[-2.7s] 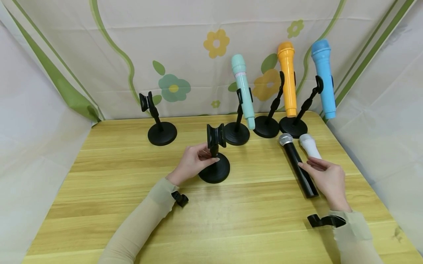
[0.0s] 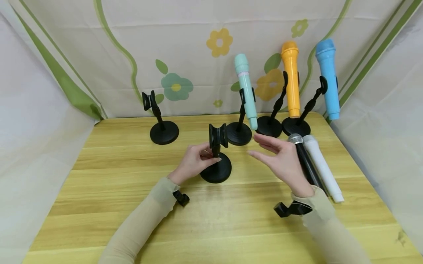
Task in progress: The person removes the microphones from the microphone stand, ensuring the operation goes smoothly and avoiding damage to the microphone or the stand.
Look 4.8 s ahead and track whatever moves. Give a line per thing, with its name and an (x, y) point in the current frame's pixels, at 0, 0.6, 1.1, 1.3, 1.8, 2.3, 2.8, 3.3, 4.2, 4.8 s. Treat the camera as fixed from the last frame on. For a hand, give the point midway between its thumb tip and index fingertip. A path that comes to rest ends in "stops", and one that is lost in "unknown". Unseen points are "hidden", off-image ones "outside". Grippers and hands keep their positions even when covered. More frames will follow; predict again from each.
right hand: (253, 144) (217, 136) (218, 134) (218, 135) (218, 136) (219, 135) (218, 137) (218, 142) (218, 141) (216, 148)

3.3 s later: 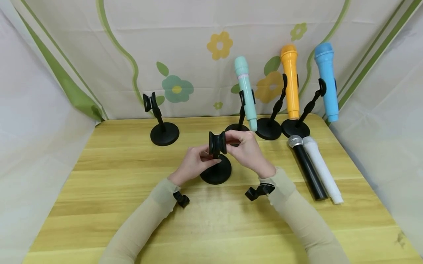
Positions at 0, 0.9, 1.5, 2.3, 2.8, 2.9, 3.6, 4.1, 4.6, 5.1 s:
black microphone stand: (216, 156) (216, 157) (216, 157) (202, 124) (195, 117) stops
left hand: (220, 157) (219, 158) (219, 159) (203, 128) (198, 119) (197, 119) (196, 121) (200, 133) (215, 146) (227, 142)
right hand: (218, 143) (218, 142) (216, 149) (200, 113) (193, 104) (192, 105) (200, 108) (222, 129) (250, 138) (261, 123)

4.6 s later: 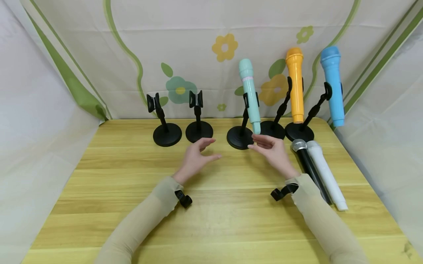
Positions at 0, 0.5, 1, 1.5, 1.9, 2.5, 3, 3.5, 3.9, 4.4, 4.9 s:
mint green microphone: (251, 96) (251, 96) (251, 96) (250, 96) (250, 97) (249, 102) (246, 109) (232, 123) (221, 131) (218, 127) (218, 126)
black microphone stand: (245, 122) (245, 122) (245, 122) (244, 123) (244, 124) (244, 129) (240, 136) (226, 149) (218, 156) (216, 152) (215, 151)
left hand: (218, 148) (230, 144) (241, 131) (247, 128) (247, 128) (246, 132) (241, 142) (229, 153) (221, 160) (218, 157) (217, 156)
right hand: (253, 141) (264, 126) (255, 113) (248, 113) (246, 113) (246, 119) (242, 125) (230, 138) (220, 146) (218, 141) (222, 137)

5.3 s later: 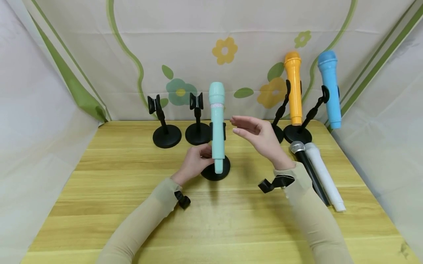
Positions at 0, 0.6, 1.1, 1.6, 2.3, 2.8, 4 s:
mint green microphone: (218, 128) (218, 128) (218, 127) (218, 127) (218, 118) (218, 114) (228, 74)
right hand: (234, 124) (219, 118) (217, 117) (217, 116) (218, 109) (218, 103) (229, 66)

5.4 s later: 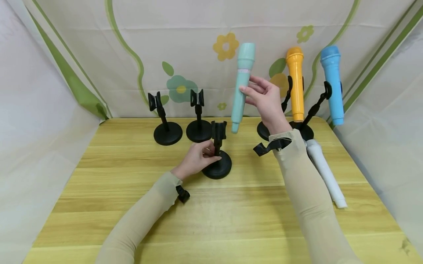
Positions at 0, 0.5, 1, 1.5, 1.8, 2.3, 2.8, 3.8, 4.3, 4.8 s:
mint green microphone: (241, 87) (241, 100) (244, 113) (250, 125) (253, 133) (260, 142) (268, 149) (290, 167) (290, 171) (294, 172)
right hand: (244, 81) (243, 92) (246, 106) (251, 119) (255, 126) (262, 134) (270, 140) (290, 155) (289, 159) (293, 159)

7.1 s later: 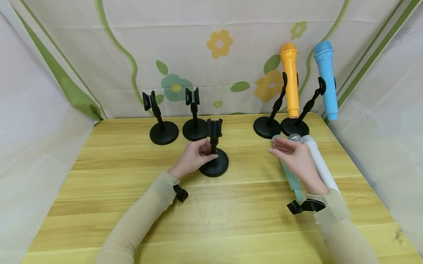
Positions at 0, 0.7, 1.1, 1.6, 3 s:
left hand: (215, 154) (215, 155) (215, 155) (214, 155) (222, 148)
right hand: (273, 143) (254, 140) (243, 135) (226, 136) (220, 132)

